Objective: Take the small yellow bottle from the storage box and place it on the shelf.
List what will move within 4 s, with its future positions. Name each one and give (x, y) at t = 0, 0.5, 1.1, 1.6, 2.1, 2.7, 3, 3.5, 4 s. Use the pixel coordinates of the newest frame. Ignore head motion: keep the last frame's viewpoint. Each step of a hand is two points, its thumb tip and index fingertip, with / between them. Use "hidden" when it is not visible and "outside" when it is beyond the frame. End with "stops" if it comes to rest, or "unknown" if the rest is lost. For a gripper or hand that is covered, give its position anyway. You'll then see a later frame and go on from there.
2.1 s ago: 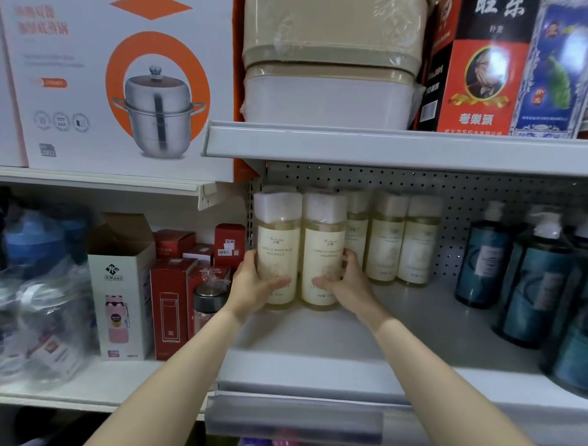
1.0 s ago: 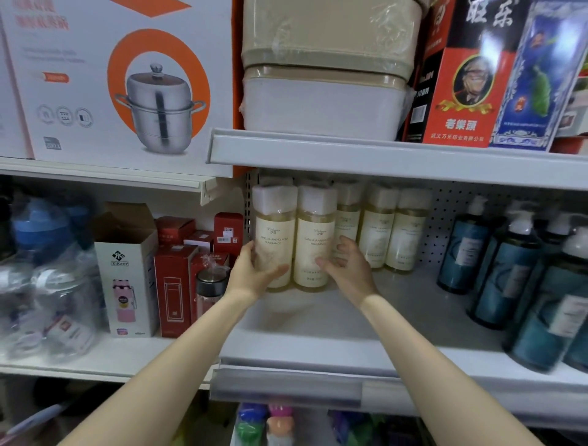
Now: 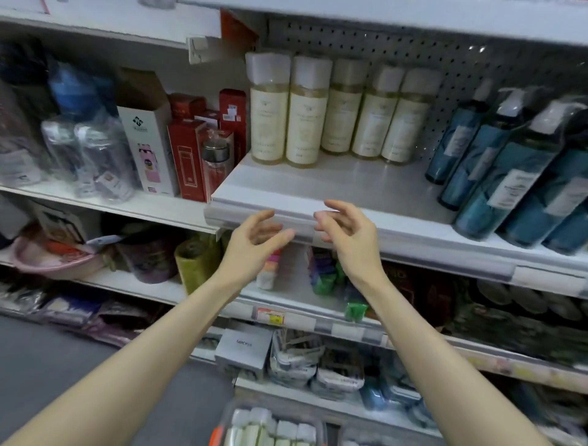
small yellow bottle with white cap: hidden (254, 442) (254, 442) (254, 442) (253, 442) outside outside outside outside
small yellow bottle with white cap: hidden (234, 441) (234, 441) (234, 441) (234, 441) (234, 441) (237, 441) outside outside
left hand: (289, 232)/(277, 208) (283, 326)/(273, 308) (262, 425)/(251, 424) outside outside outside outside/(226, 445) outside outside
right hand: (318, 214)/(322, 201) (306, 326)/(309, 316) (284, 428)/(289, 424) outside outside outside outside outside outside/(288, 443)

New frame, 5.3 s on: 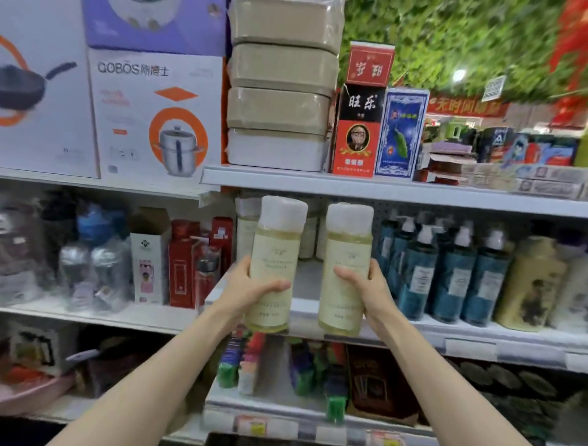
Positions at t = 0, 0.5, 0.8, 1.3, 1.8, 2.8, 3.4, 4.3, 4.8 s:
small yellow bottle with white cap: (345, 269) (339, 256) (338, 254) (335, 248) (334, 245) stops
small yellow bottle with white cap: (275, 264) (296, 257) (303, 252) (305, 245) (305, 241) stops
left hand: (289, 284)/(272, 258) (304, 271)/(293, 253) (314, 266)/(300, 249) (316, 262)/(292, 245) (312, 256)/(294, 243) (310, 254)/(297, 251) (313, 251)/(299, 245) (322, 374)/(304, 359) outside
right hand: (331, 268)/(347, 257) (325, 254)/(344, 244) (327, 252)/(345, 242) (327, 257)/(345, 240) (328, 254)/(342, 239) (326, 251)/(340, 239) (331, 251)/(343, 243) (346, 372)/(348, 360) outside

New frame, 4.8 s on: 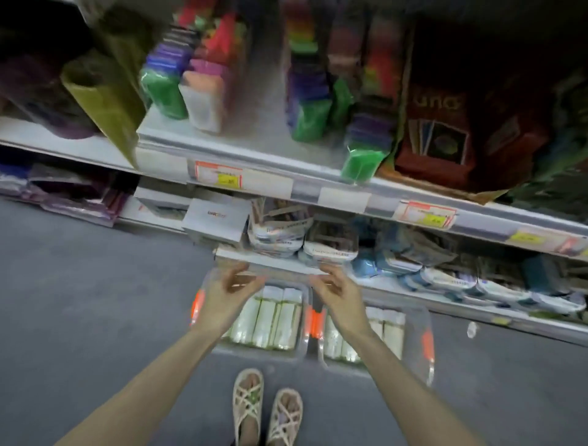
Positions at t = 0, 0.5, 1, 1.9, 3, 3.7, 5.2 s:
small yellow bottle with white cap: (246, 317) (246, 317) (246, 317) (234, 311) (230, 319) (226, 303) hidden
small yellow bottle with white cap: (266, 317) (266, 317) (266, 317) (262, 314) (270, 313) (341, 297) hidden
left hand: (265, 276)/(251, 264) (253, 311)/(243, 306) (249, 312)/(235, 308) (244, 311)/(229, 306) (241, 316)/(236, 311) (267, 332)/(243, 256) unknown
right hand: (308, 276)/(314, 263) (280, 306)/(287, 302) (265, 311)/(276, 306) (259, 309)/(271, 307) (260, 314)/(270, 313) (295, 322)/(322, 262) unknown

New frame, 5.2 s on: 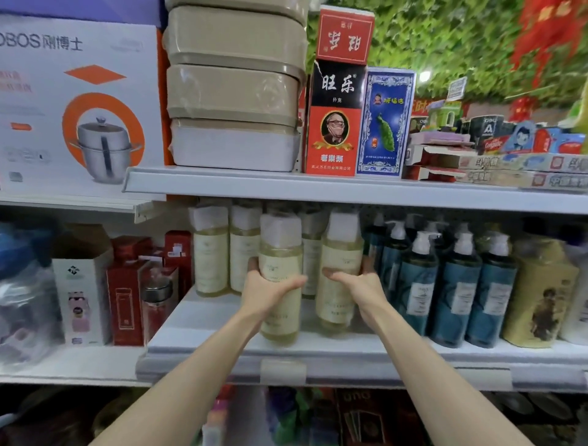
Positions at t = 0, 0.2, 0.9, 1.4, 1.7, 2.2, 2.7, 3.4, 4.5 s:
small yellow bottle with white cap: (280, 278) (285, 277) (293, 271) (292, 269) (292, 268) (293, 267) (292, 267) (241, 268) (199, 262)
small yellow bottle with white cap: (339, 271) (340, 268) (343, 266) (343, 259) (344, 256) stops
left hand: (311, 278)/(273, 258) (309, 281)/(282, 265) (317, 273)/(280, 255) (317, 269)/(273, 250) (315, 269)/(275, 249) (316, 270)/(277, 250) (306, 277)/(276, 262) (246, 288)/(235, 266) (200, 279)/(192, 256)
right hand: (323, 269)/(343, 255) (323, 267)/(344, 250) (328, 278)/(356, 256) (329, 273)/(355, 253) (331, 270)/(355, 251) (330, 268)/(355, 249) (329, 267)/(351, 255) (259, 264)/(257, 257) (217, 260)/(220, 259)

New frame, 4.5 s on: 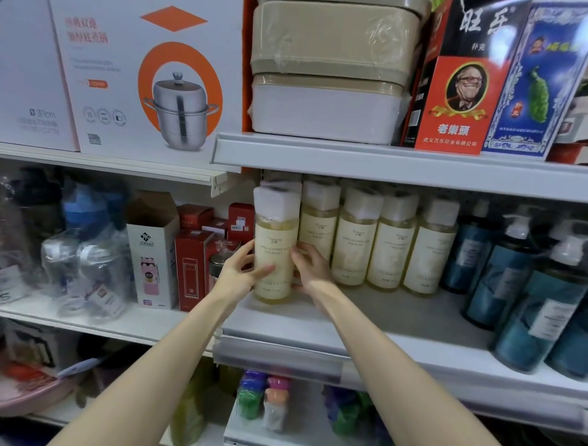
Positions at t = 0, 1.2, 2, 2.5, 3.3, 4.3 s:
left hand: (274, 264)/(264, 236) (335, 379)/(307, 344) outside outside outside outside
right hand: (292, 243)/(293, 241) (378, 367)/(374, 352) outside outside outside outside

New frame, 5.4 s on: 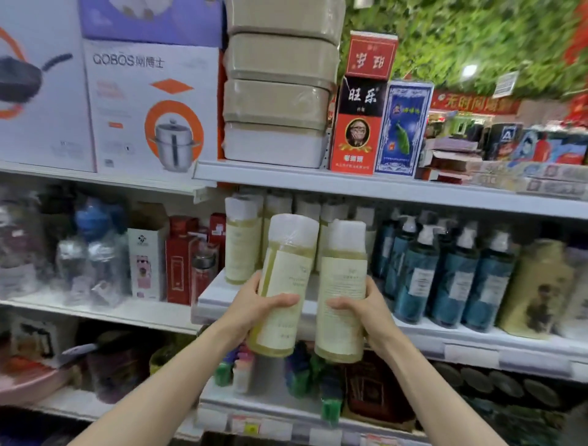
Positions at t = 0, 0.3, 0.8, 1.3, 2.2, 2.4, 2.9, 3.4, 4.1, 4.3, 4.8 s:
small yellow bottle with white cap: (283, 285) (271, 256) (269, 252) (268, 252) (266, 251) (266, 251) (267, 251) (268, 251) (270, 248) stops
small yellow bottle with white cap: (342, 291) (317, 258) (306, 256) (306, 255) (303, 252) (303, 252) (303, 253) (303, 254) (301, 252) stops
left hand: (299, 299)/(284, 275) (284, 270)/(272, 250) (280, 266)/(271, 250) (276, 267)/(261, 248) (271, 268)/(254, 248) stops
right hand: (323, 304)/(342, 276) (302, 270)/(321, 246) (294, 270)/(311, 248) (291, 263)/(317, 246) (288, 262)/(316, 245) (294, 265)/(313, 249) (289, 268)/(313, 255) (294, 270)/(310, 255) (289, 268)/(313, 254) (294, 271)/(310, 254) (289, 270)/(313, 255)

